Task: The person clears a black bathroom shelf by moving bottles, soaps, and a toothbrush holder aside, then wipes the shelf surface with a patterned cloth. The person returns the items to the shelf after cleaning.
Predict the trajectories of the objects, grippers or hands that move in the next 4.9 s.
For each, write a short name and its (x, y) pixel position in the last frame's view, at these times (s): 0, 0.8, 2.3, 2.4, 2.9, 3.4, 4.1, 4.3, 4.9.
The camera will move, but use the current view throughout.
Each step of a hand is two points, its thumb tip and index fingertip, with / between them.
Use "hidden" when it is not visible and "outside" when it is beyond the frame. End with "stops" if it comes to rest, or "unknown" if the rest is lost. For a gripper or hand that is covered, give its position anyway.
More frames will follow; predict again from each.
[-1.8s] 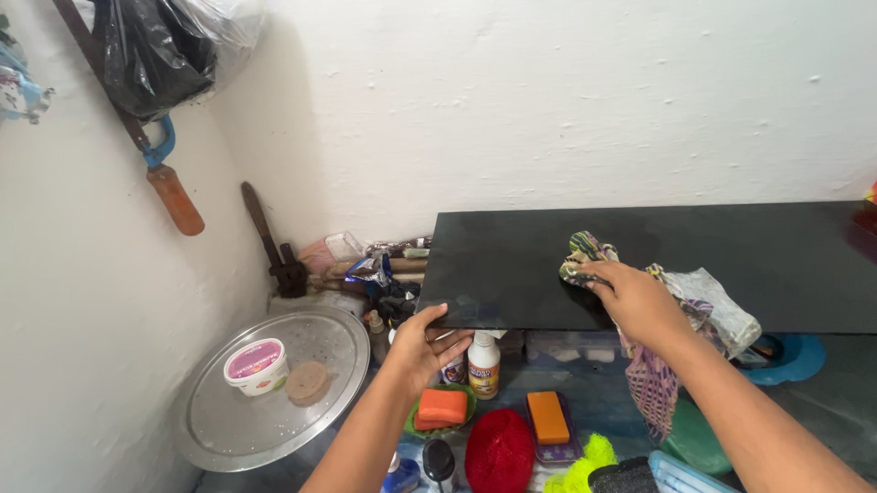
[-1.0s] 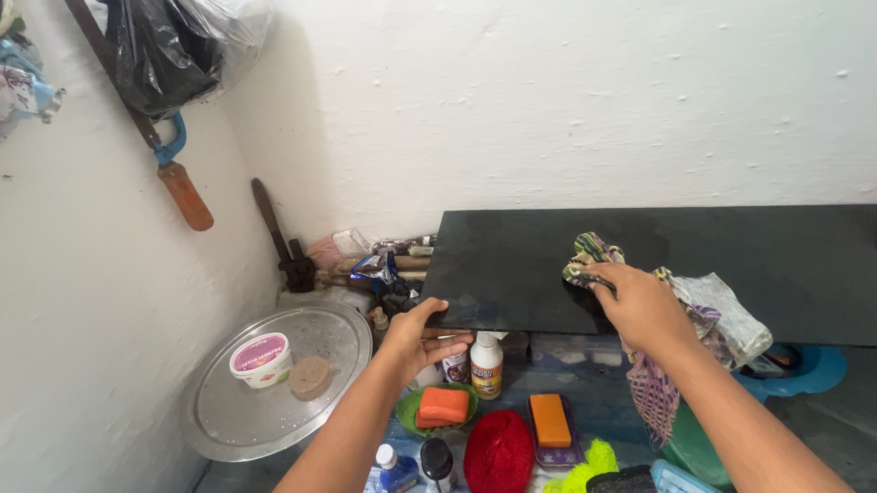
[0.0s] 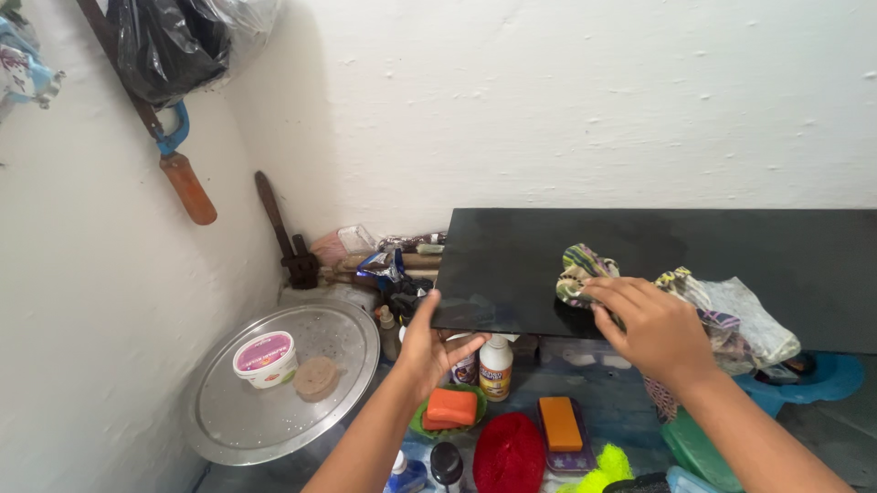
patterned cloth: (681, 310) (671, 313) (560, 323) (550, 322) (671, 329) (573, 316) (562, 325) (563, 315) (556, 298)
left hand: (433, 294)/(466, 308) (464, 335)/(473, 331) (418, 307)/(434, 315) (420, 311)/(433, 315) (431, 322)/(436, 318) (434, 314)/(438, 309) (433, 295)/(436, 296) (433, 287)/(436, 282) (443, 279)/(446, 267)
right hand: (595, 308)/(589, 290) (595, 304)/(589, 287) (466, 318)/(456, 300) (456, 327)/(442, 312) (587, 266)/(595, 252) (541, 264)/(540, 245) (512, 260)/(502, 240) (473, 284)/(457, 265) (509, 244)/(478, 230)

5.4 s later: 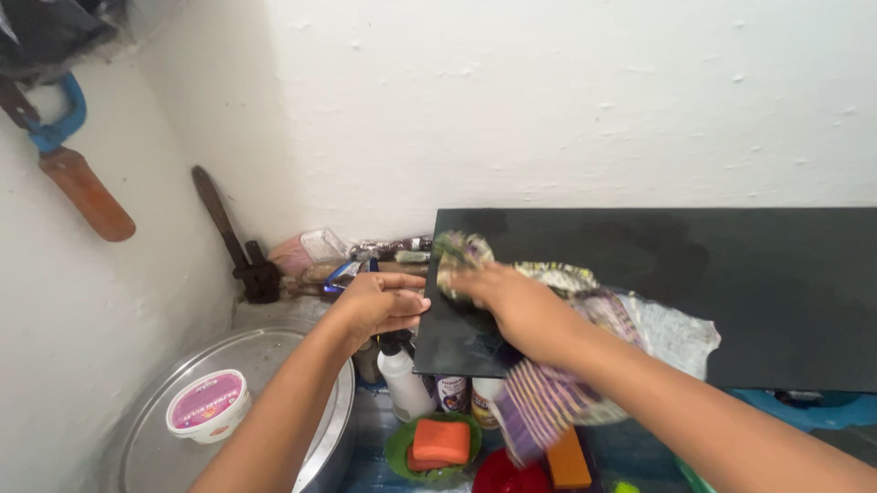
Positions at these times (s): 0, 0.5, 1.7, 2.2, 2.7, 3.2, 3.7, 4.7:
patterned cloth: (582, 322) (710, 326) (800, 404) outside (713, 377) (662, 307) (627, 290) (642, 311)
left hand: (422, 302)/(425, 287) (435, 286)/(428, 257) (538, 369)/(535, 317) (556, 404)/(534, 322) (531, 400)/(528, 330) (544, 368)/(528, 345) (553, 365)/(519, 301) (510, 257)/(488, 225)
right hand: (503, 302)/(457, 280) (675, 243)/(665, 228) (751, 345)/(744, 299) outside/(833, 330) (771, 389)/(710, 317) (699, 354)/(630, 315) (645, 321)/(599, 285) (527, 330)/(486, 311)

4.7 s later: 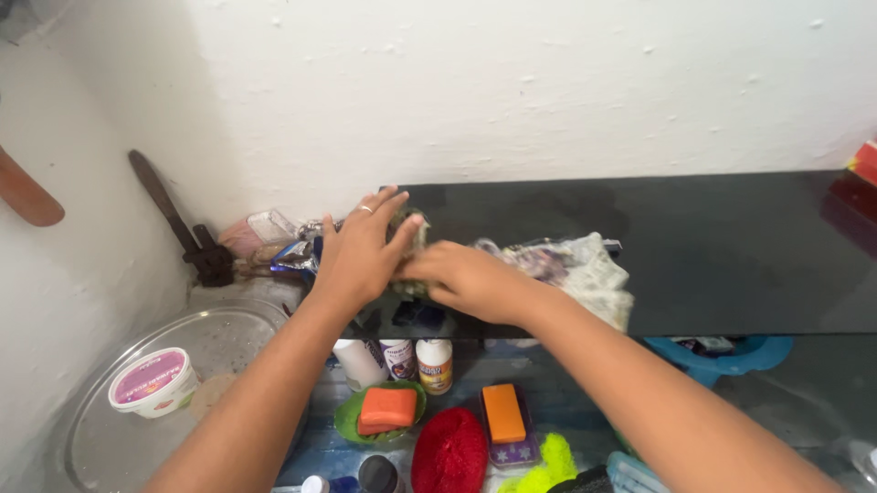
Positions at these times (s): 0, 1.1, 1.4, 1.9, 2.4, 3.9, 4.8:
patterned cloth: (541, 267) (584, 248) (813, 314) outside outside outside outside
left hand: (417, 223)/(401, 195) (458, 272)/(458, 207) (490, 291)/(487, 215) (779, 367)/(801, 294) (805, 363)/(829, 347) (766, 345)/(789, 300) (749, 341)/(774, 299)
right hand: (438, 293)/(398, 277) (559, 256)/(533, 232) (772, 280)/(752, 253) outside outside outside outside

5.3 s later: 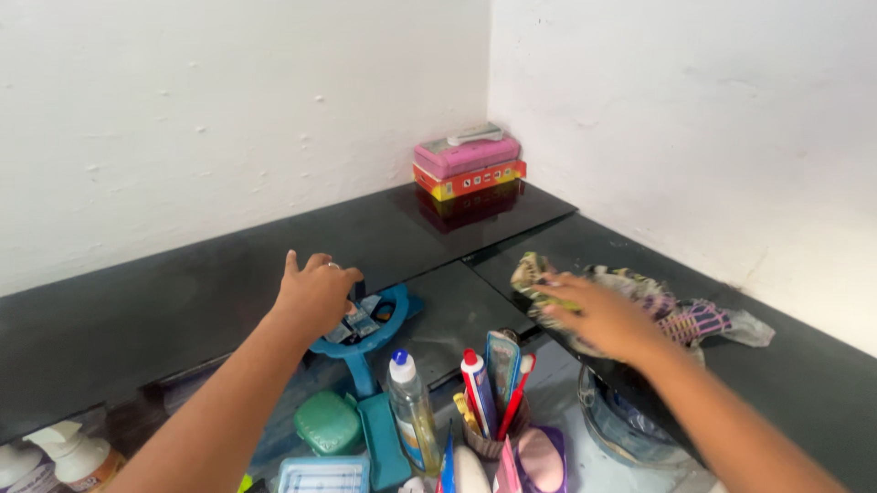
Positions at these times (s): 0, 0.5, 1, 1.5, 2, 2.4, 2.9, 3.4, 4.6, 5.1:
patterned cloth: (639, 301) (628, 295) (673, 307) (670, 307) (717, 309) (640, 303) (688, 328) (820, 404) (611, 281) (680, 331)
left hand: (348, 313)/(357, 277) (353, 312)/(357, 280) (355, 311)/(356, 279) (354, 313)/(355, 282) (358, 306)/(357, 276) (355, 312)/(359, 281) (357, 303)/(358, 278) (424, 314)/(443, 279) (405, 289)/(430, 293) (511, 328)/(521, 326)
right hand: (548, 311)/(545, 287) (542, 270)/(541, 253) (580, 268)/(589, 245) (577, 269)/(570, 256) (639, 268)/(660, 256) (549, 271)/(559, 255) (589, 301)/(602, 272) (695, 350)/(721, 320) (523, 254)/(524, 234) (604, 340)/(594, 306)

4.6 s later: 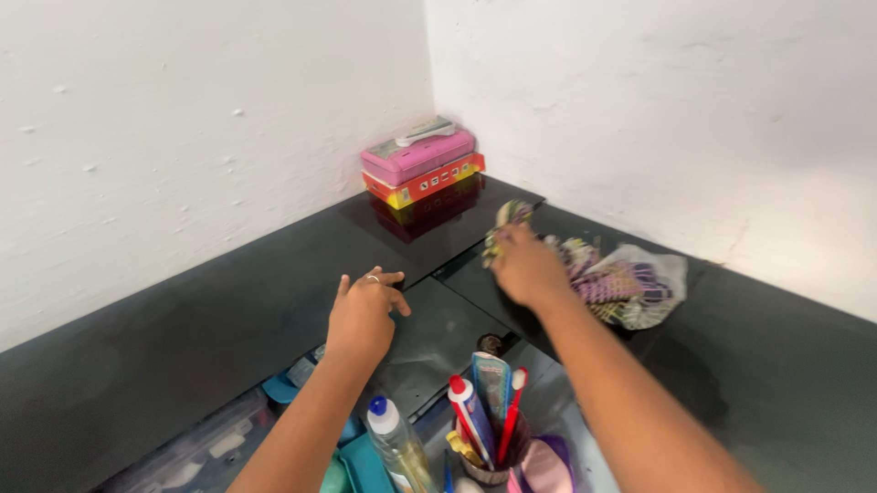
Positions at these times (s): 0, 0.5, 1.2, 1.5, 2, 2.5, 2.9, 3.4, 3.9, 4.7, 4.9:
patterned cloth: (596, 274) (681, 327) outside outside outside outside outside outside (847, 485) (650, 335) (623, 326)
left hand: (373, 317)/(402, 317) (497, 347)/(508, 343) (590, 400)/(605, 337) (588, 404)/(603, 339) (590, 402)/(606, 338) (583, 393)/(605, 338) (580, 362)/(599, 344) (595, 391)/(611, 333) (582, 392)/(593, 319) (437, 300)/(428, 247) (391, 305)/(402, 262)
right hand: (498, 257)/(497, 234) (600, 347)/(584, 309) (734, 474)/(713, 413) outside/(773, 450) outside outside (725, 342)/(759, 325) outside (805, 406)/(794, 360) (591, 267)/(589, 244) (550, 259)/(546, 240)

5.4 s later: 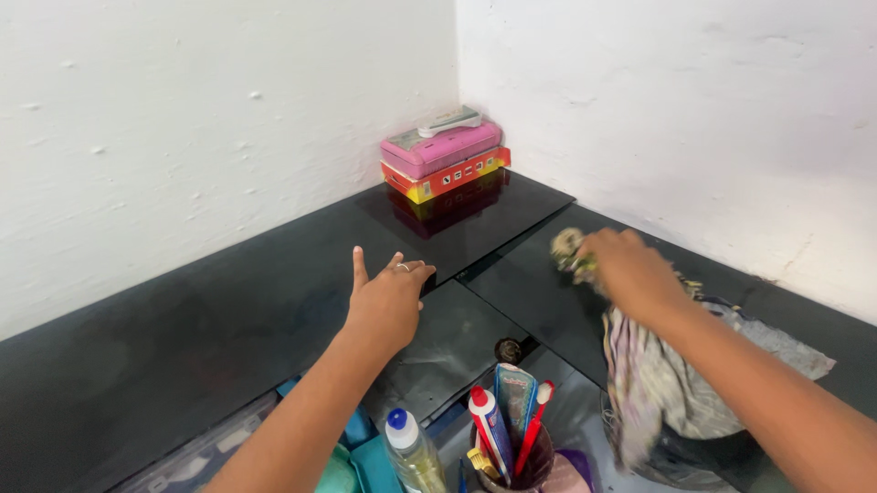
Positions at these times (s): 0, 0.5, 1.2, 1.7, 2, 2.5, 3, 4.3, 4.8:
patterned cloth: (655, 345) (662, 340) (650, 339) (652, 341) (663, 344) (645, 360) (650, 359) (679, 339) (625, 366)
left hand: (410, 305)/(428, 269) (414, 310)/(432, 270) (405, 300)/(430, 273) (412, 291)/(432, 270) stops
right hand: (600, 275)/(586, 257) (611, 256)/(605, 240) (602, 257)/(593, 243) (605, 262)/(596, 247) (622, 271)/(620, 246) (609, 279)/(598, 260) (598, 281)/(594, 261) (642, 272)/(630, 247) (554, 317)/(530, 290)

